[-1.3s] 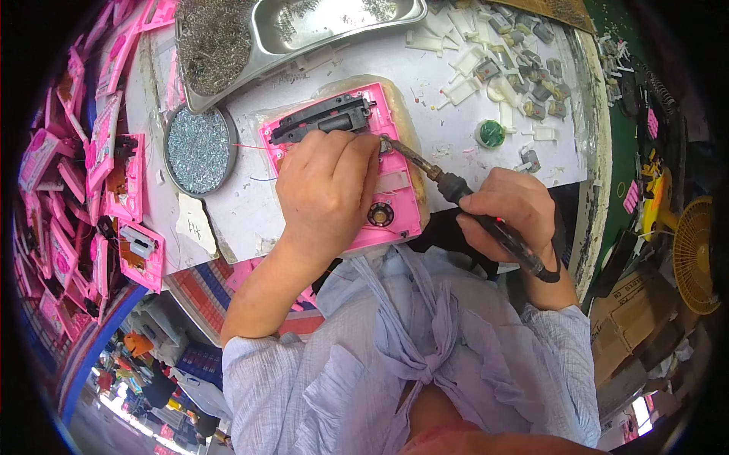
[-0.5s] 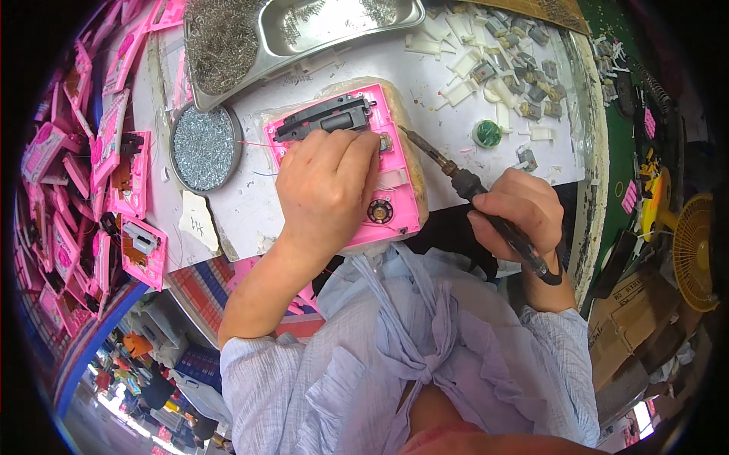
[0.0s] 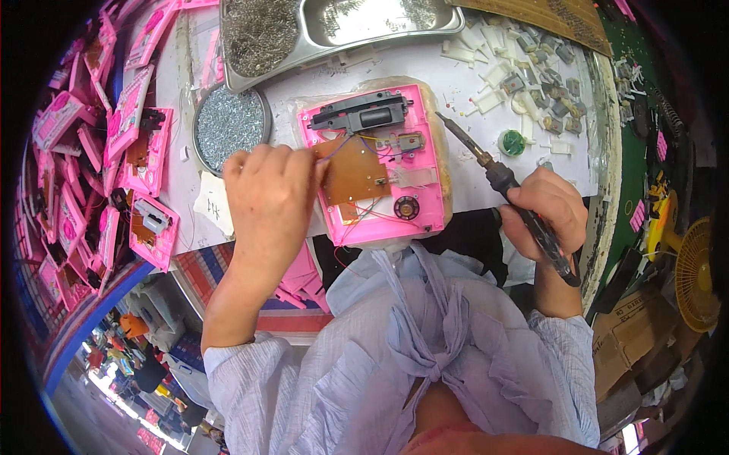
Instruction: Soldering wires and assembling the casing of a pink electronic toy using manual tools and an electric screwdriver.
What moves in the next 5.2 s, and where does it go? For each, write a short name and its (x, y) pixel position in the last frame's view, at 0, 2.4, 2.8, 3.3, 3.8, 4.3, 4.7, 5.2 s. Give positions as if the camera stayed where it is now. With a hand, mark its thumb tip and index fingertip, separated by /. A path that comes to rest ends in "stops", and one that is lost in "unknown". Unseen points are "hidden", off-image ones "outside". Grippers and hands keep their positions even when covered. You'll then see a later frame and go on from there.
black soldering iron: (509, 191) (390, 88) (432, 127) (459, 190) (453, 187) (458, 149) (414, 135) (500, 161)
thin red wire: hidden (363, 127) (376, 134) (371, 131) stops
left hand: (317, 167)/(309, 140) (357, 142)/(355, 140) stops
right hand: (499, 199)/(513, 187) (377, 132)/(363, 73) (411, 166)/(412, 129) (457, 199)/(453, 182) (450, 194)/(442, 182) (439, 183)/(440, 148) (408, 174)/(394, 136) (484, 177)/(492, 148)

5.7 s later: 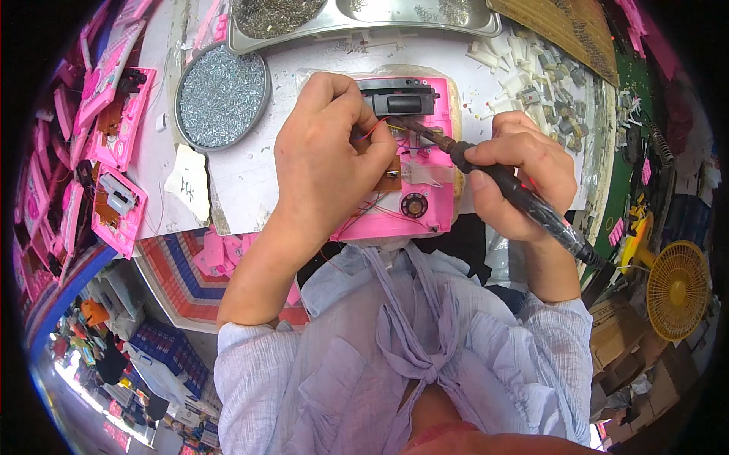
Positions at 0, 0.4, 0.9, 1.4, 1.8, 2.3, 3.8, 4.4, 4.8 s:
black soldering iron: (485, 168) (481, 170) (497, 187) (522, 193) (558, 189) (455, 136) (501, 228) (517, 230) (505, 230)
thin red wire: (383, 121) (381, 120) (380, 120) (383, 119) (364, 123) stops
left hand: (374, 126)/(364, 127) (375, 126)/(365, 128) (375, 126)/(365, 128) (375, 125)/(362, 125) (413, 183)/(423, 167) (411, 165)/(402, 155) (395, 194)/(404, 181) stops
right hand: (475, 170)/(476, 155) (469, 174)/(472, 157) (482, 187)/(490, 171) (510, 200)/(525, 180) (547, 200)/(563, 172) (440, 160)/(446, 125) (485, 233)/(487, 219) (504, 236)/(506, 219) (492, 236)/(494, 220)

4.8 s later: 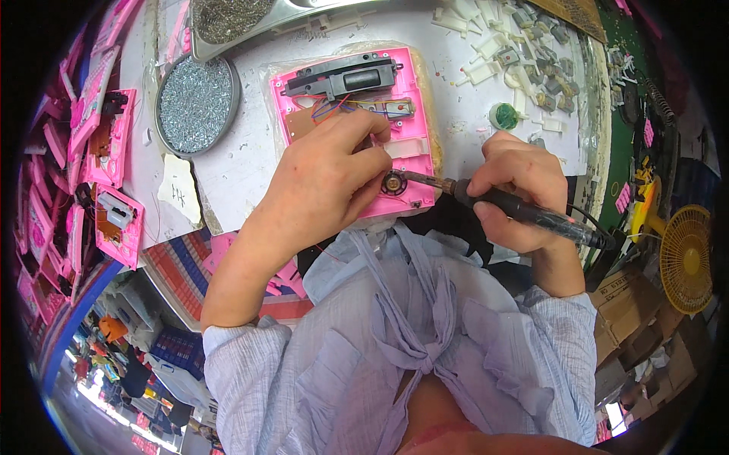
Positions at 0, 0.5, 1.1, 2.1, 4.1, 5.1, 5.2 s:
black soldering iron: (492, 199) (491, 197) (679, 210) hidden hidden hidden hidden
left hand: (373, 178)/(384, 163) (371, 181)/(386, 164) (363, 171)/(368, 161) (359, 176)/(365, 156) (303, 82)/(278, 30) (314, 159)/(288, 107) (314, 160)/(288, 109)
right hand: (480, 207)/(478, 189) (478, 204)/(475, 187) (681, 204)/(686, 200) (410, 109)/(429, 101) unknown

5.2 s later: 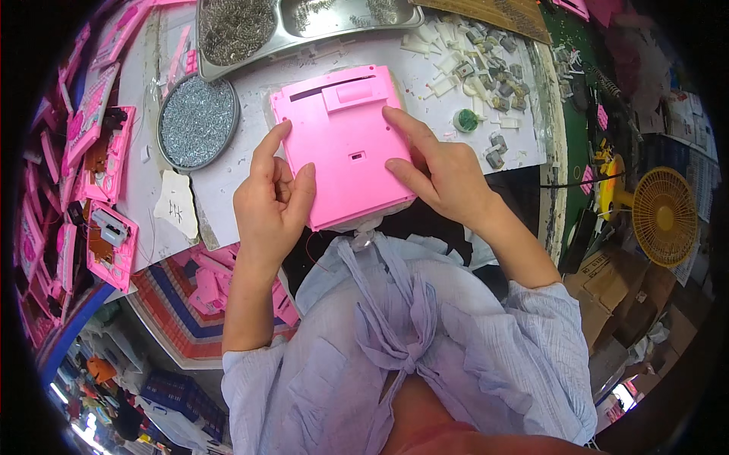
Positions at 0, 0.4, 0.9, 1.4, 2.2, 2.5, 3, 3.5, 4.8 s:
left hand: (307, 169)/(284, 124) (307, 172)/(285, 128) (327, 219)/(295, 155) (247, 175)/(242, 144) (211, 135)/(208, 133) (284, 122)/(274, 131) (278, 125)/(271, 125) (293, 134)/(279, 134) (348, 176)/(342, 172)
right hand: (392, 165)/(393, 106) (395, 180)/(384, 122) (404, 185)/(378, 128) (402, 176)/(384, 129) (200, 96)/(208, 87) (320, 16)/(331, 19) (373, 72)/(378, 65) (235, 83)/(246, 73) (389, 140)/(387, 125)

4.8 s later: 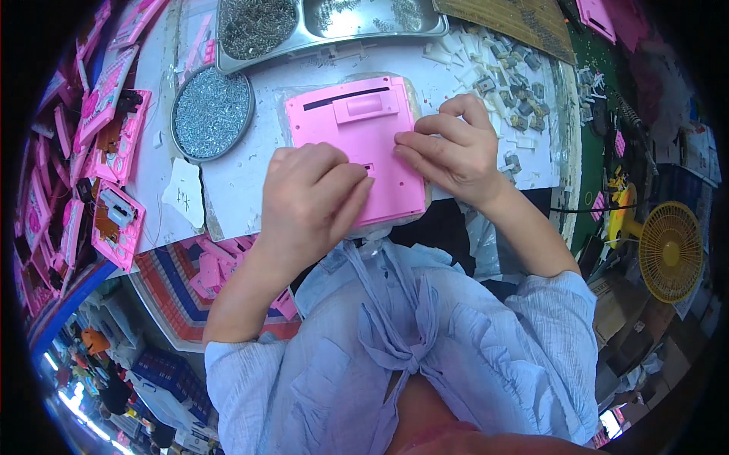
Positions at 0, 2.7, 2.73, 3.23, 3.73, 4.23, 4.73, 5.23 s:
gray electric screwdriver: hidden (606, 208) (604, 203) (534, 121) (548, 145) (586, 223) (574, 235) (505, 291)
left hand: (358, 183)/(352, 179) (382, 200)/(384, 186) (380, 200)/(382, 187) (219, 110)/(209, 105) (199, 107)/(194, 115) (347, 172)/(342, 167) (372, 178)/(364, 173) (371, 176)/(367, 167)
right hand: (403, 150)/(402, 135) (598, 277)/(540, 164) (590, 268)/(532, 159) (540, 177)/(471, 95) (559, 181)/(495, 103) (530, 259)/(519, 193) (533, 267)/(505, 200) (427, 292)/(446, 264)

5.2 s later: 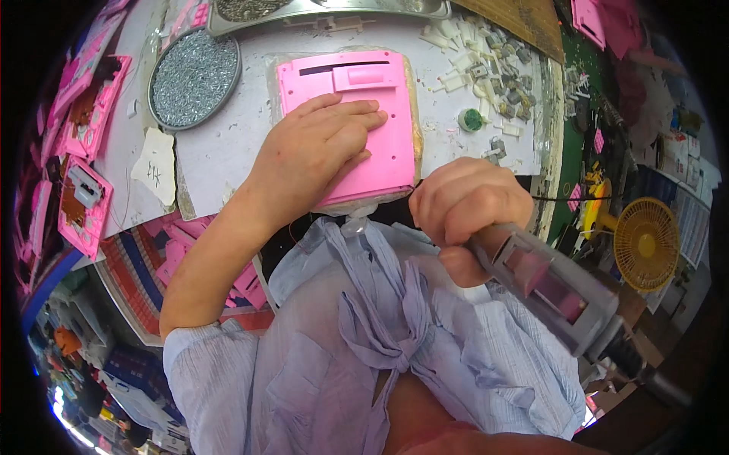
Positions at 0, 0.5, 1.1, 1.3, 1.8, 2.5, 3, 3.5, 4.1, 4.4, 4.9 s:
gray electric screwdriver: (518, 267) (528, 222) (554, 17) (515, 15) outside (403, 38) outside outside (212, 47) (265, 111) (345, 214)
left hand: (363, 150)/(361, 141) (371, 152)/(374, 131) (371, 159)/(374, 140) (373, 162)/(374, 145) (367, 159)/(362, 146) (323, 161)/(318, 148) (210, 131)/(217, 150) (277, 136)/(261, 126) (292, 143)/(278, 131) (199, 77)/(188, 69) (203, 76)/(196, 79)
right hand: (437, 269)/(453, 240) (425, 219)/(454, 203) outside/(488, 37) (418, 18)/(448, 29) (612, 46)/outside (434, 239)/(363, 97) (253, 10)/(269, 8) (235, 62)/(288, 49) (191, 93)/(205, 63) (215, 183)/(245, 130) (253, 226)/(268, 206)

